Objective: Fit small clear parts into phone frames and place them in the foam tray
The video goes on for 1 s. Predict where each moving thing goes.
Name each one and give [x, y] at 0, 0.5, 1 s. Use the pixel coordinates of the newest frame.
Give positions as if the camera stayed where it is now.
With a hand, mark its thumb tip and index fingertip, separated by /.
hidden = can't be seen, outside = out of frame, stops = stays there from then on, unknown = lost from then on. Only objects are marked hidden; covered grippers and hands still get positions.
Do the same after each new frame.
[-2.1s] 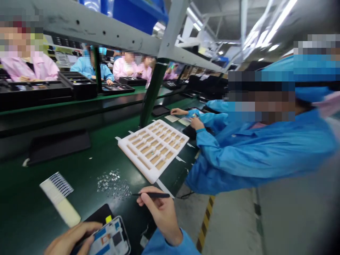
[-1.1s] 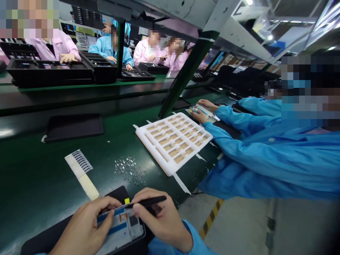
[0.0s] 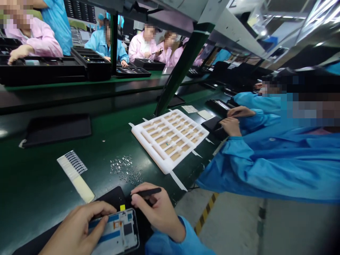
black tweezers: [146, 193] [137, 235] [144, 210]
phone frame with blue strips: [113, 234] [109, 240] [116, 250]
left hand: [111, 215]/[116, 212] [113, 218]/[116, 210] [101, 213]/[104, 206]
right hand: [133, 195]/[131, 195] [125, 224]/[116, 219] [124, 222]/[128, 227]

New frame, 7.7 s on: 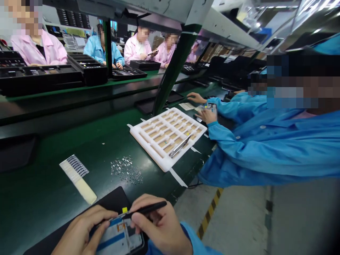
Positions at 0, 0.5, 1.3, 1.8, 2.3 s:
black tweezers: [144, 210] [136, 212] [138, 215] [140, 232] [138, 225]
right hand: [132, 212]/[129, 211] [123, 216]/[121, 217] [126, 218]/[122, 218] [125, 226]/[118, 221] [126, 222]/[120, 221]

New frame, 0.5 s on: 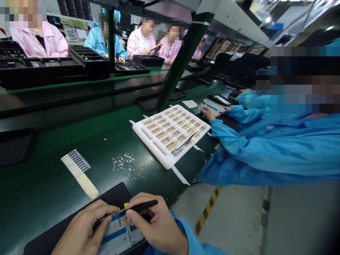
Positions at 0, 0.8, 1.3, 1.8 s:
black tweezers: [138, 208] [140, 211] [143, 228] [140, 221]
right hand: [126, 212]/[123, 212] [128, 213]/[125, 213] [127, 222]/[120, 216] [128, 217]/[122, 216]

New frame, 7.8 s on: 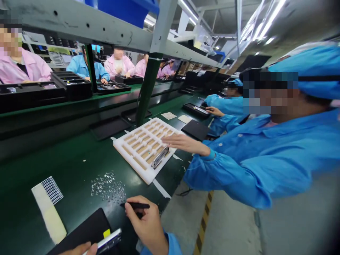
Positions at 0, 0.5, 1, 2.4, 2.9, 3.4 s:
black tweezers: [135, 205] [134, 204] [138, 227] [116, 231] [117, 242] [113, 246]
right hand: [125, 203]/[124, 204] [123, 201]/[123, 203] [120, 231]/[117, 232] [104, 235]/[98, 236] [102, 245]/[95, 241] [101, 244]/[93, 245]

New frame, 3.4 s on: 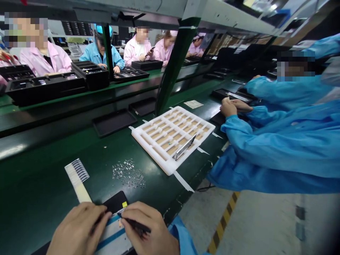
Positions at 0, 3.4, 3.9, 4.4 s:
black tweezers: [136, 225] [156, 219] [154, 211] hidden
phone frame with blue strips: [114, 235] hidden [89, 128] [81, 134]
right hand: [125, 221]/[117, 220] [149, 200]/[147, 206] [149, 198]/[147, 206] [138, 195]/[145, 202]

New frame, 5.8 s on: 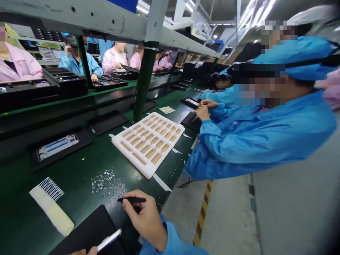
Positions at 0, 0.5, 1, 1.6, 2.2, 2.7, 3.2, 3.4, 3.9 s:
black tweezers: [133, 200] [131, 199] [129, 229] [116, 231] [117, 232] [120, 249] [117, 236] [131, 204] [131, 203]
right hand: [122, 200]/[121, 198] [121, 199]/[120, 199] [116, 238]/[111, 238] [104, 241]/[101, 242] [107, 240]/[101, 240] [105, 252]/[97, 249] [106, 239]/[100, 244] [119, 206]/[117, 211] [118, 206]/[118, 208]

